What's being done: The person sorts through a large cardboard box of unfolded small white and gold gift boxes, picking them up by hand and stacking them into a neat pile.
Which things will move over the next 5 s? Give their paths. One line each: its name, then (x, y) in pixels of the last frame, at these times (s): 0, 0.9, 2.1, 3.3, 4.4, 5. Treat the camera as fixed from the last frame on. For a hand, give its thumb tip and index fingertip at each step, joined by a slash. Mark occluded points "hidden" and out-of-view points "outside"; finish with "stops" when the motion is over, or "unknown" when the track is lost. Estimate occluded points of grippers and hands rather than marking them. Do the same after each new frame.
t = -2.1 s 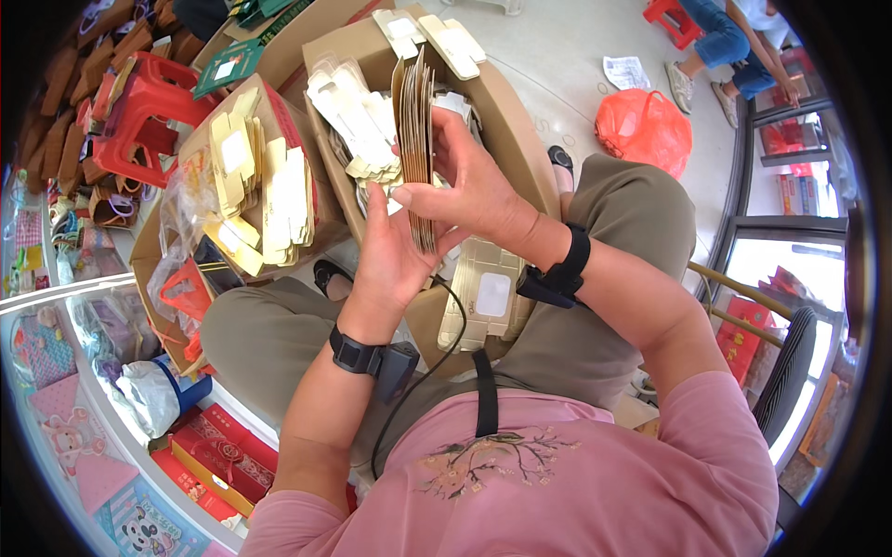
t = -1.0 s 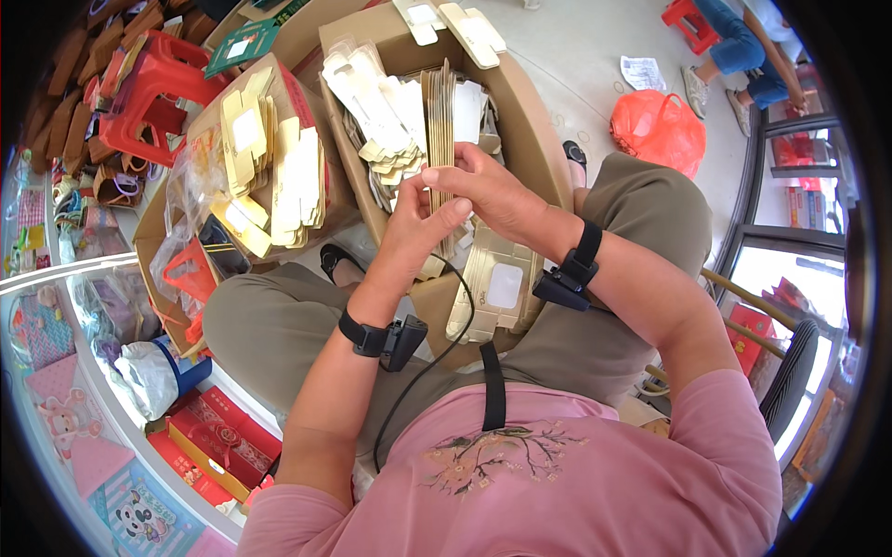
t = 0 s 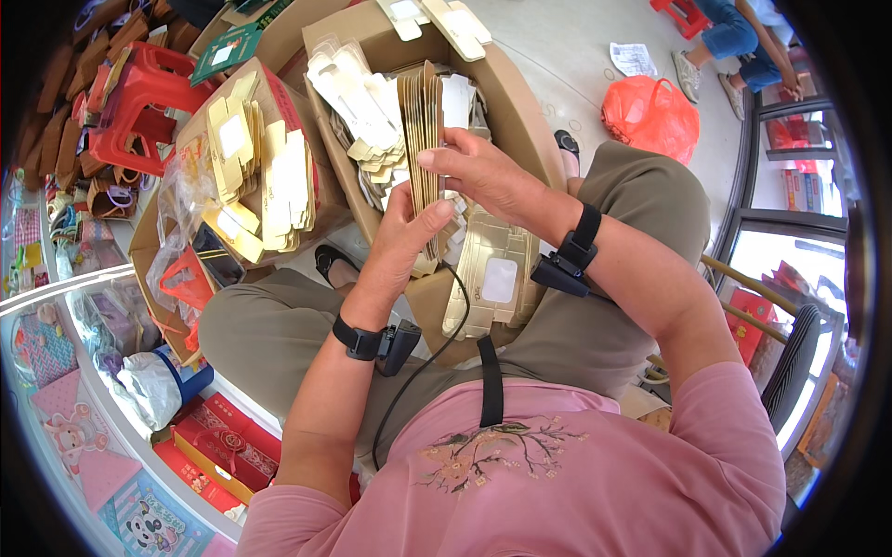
stack of flat gold box blanks: (424, 153) (426, 154) (456, 147) (381, 215) (288, 173) (275, 180)
left hand: (444, 202)/(432, 178) (449, 204)/(434, 178) (411, 179)/(430, 184) (312, 177)/(326, 159) (283, 207)/(287, 185) (296, 196)/(304, 178)
right hand: (424, 155)/(418, 147) (426, 158)/(417, 149) (446, 134)/(443, 135) (404, 215)/(405, 210) (294, 168)/(299, 165) (311, 172)/(320, 172)

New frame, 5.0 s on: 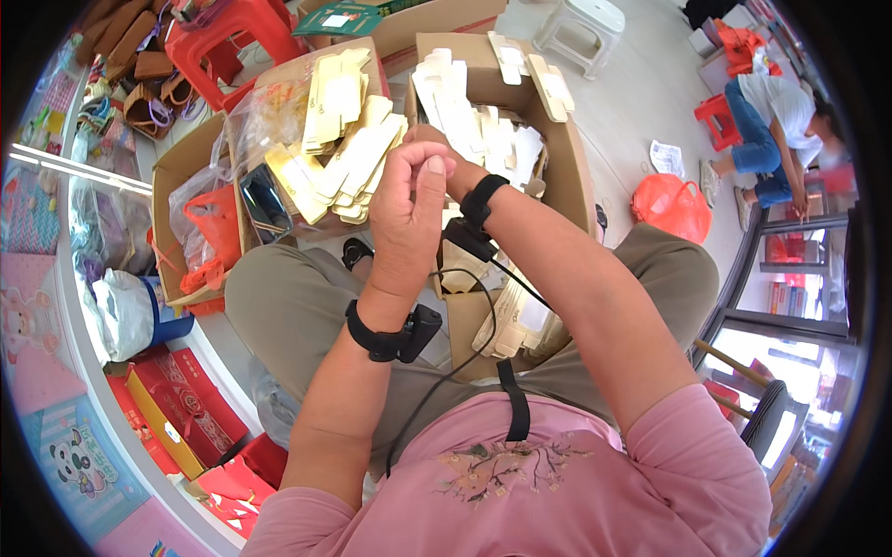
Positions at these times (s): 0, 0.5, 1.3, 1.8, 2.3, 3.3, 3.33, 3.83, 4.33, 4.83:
gold box blank with window: hidden hidden (486, 215) (453, 184) (450, 197) stops
left hand: (436, 165)/(442, 155) (377, 146)/(376, 145) (468, 182)/(458, 183) (449, 179)/(449, 177) (448, 194)/(446, 191) (449, 195)/(446, 200) (449, 195)/(445, 200) (450, 191)/(448, 190) (448, 195)/(447, 192) unknown
right hand: (394, 160)/(401, 165) (524, 177)/(520, 176) (509, 199)/(510, 200) (494, 119)/(491, 117) (462, 134)/(462, 131) (463, 124)/(458, 116) (462, 124)/(456, 116) (455, 130)/(451, 130) (495, 122)/(486, 115) (490, 121)/(485, 118)

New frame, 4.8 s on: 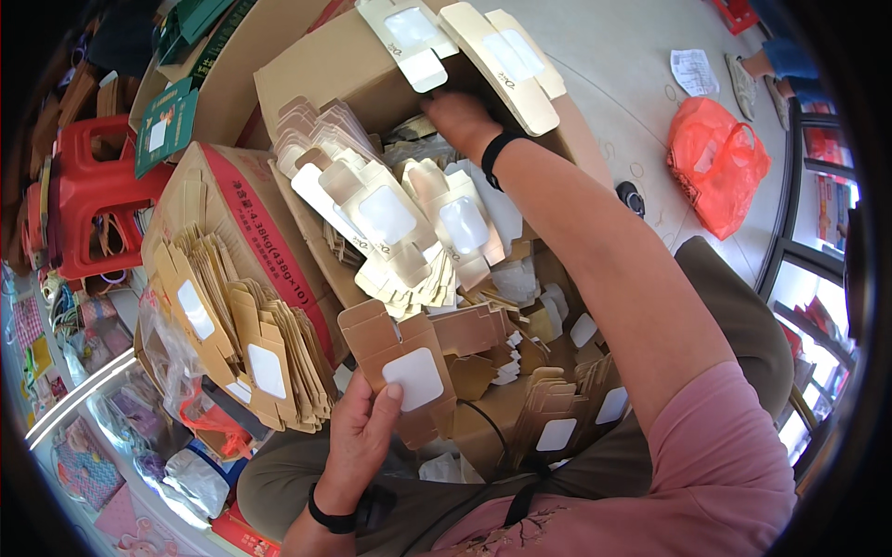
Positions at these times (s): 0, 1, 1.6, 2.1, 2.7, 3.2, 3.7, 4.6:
gold box blank with window: (408, 374) (408, 377) (408, 384) (407, 381) (412, 390) (414, 390) (412, 391) (378, 386)
right hand: (440, 115)/(431, 110) (435, 116)/(431, 115) (432, 124)/(431, 127) (429, 120)/(432, 124) (436, 113)/(435, 116) (441, 129)/(440, 127) (436, 121)/(429, 120) (469, 187)/(453, 165)

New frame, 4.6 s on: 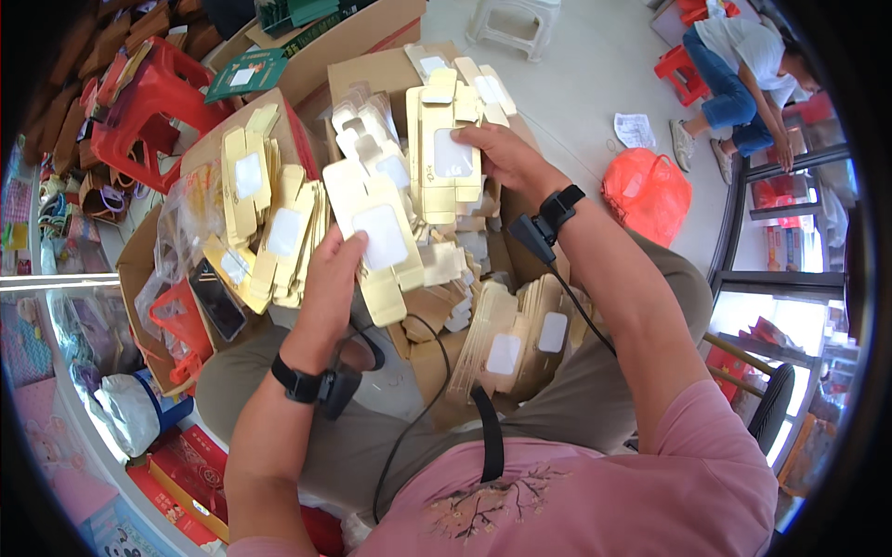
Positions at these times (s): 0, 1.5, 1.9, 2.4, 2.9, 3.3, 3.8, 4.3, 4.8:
gold box blank with window: (376, 237) (370, 228) (370, 233) (386, 243) (409, 281) (408, 276) (408, 270) stops
bundle of pale gold box blanks: (446, 150) (433, 289) (438, 331) stops
pale gold box blank: hidden hidden (434, 252) (431, 253) (443, 271) (444, 268) (438, 268) (431, 268) hidden
left hand: (363, 233)/(373, 219) (356, 224)/(365, 215) (359, 228)/(368, 217) (373, 236)/(383, 229) (406, 270)/(414, 264) (404, 271)/(407, 267) (398, 262)/(401, 263) (394, 254)/(403, 257) (392, 252)/(402, 256)
right hand: (454, 135)/(445, 133) (437, 246)/(457, 216) (443, 229)/(452, 224) (452, 229)/(454, 235) (445, 223)/(445, 204) (458, 205)/(454, 209) (465, 202)/(445, 205) (447, 214)/(427, 216) (432, 216)/(421, 228)

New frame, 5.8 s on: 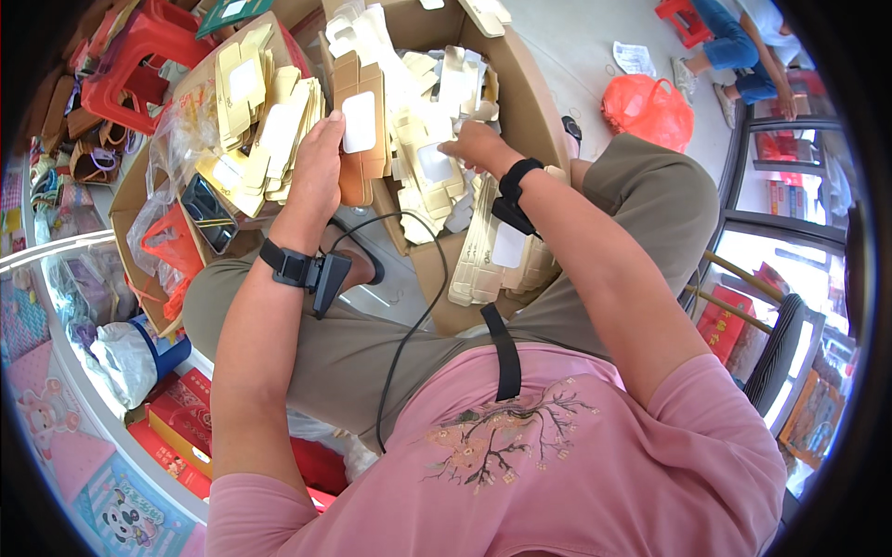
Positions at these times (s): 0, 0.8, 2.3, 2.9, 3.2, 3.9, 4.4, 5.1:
pale gold box blank: hidden hidden (433, 162) (434, 163) (441, 160) (418, 121) (414, 121) (391, 130)
right hand: (441, 152)/(460, 155) (449, 149)/(465, 154) (446, 109)/(454, 118) (445, 160)/(458, 160) (454, 152)/(467, 157) (433, 110)/(440, 127) (426, 114)/(434, 130) (402, 117)/(400, 133)

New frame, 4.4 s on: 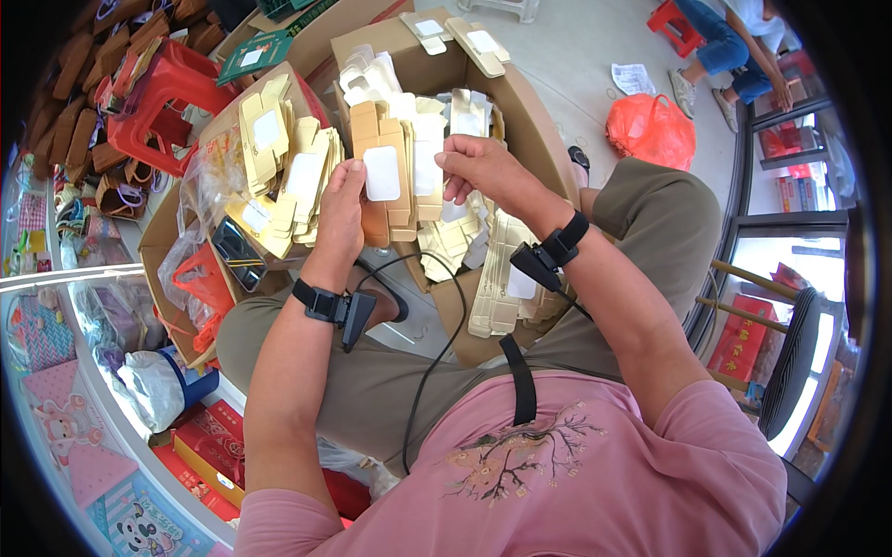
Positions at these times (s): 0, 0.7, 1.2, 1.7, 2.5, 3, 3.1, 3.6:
gold box blank with window: (382, 173) (382, 176) (377, 174) (364, 164) (378, 173) (382, 174) (370, 168) (357, 159)
pale gold box blank: (425, 167) (405, 176) hidden hidden hidden hidden hidden hidden
pale gold box blank: hidden hidden (447, 203) (449, 204) (427, 179) (407, 177) hidden hidden
left hand: (357, 162)/(370, 164) (362, 165)/(375, 167) (356, 161)/(371, 158) (346, 155)/(361, 149) (357, 164)/(370, 164) (361, 165)/(376, 166) (346, 161)/(362, 159) (333, 154)/(347, 147)
right hand: (437, 159)/(445, 173) (415, 163)/(414, 178) (450, 197)/(470, 192) (459, 196)/(469, 199) (443, 167)/(448, 173) (417, 157)/(418, 168) (424, 150)/(425, 161) (459, 200)/(473, 202)

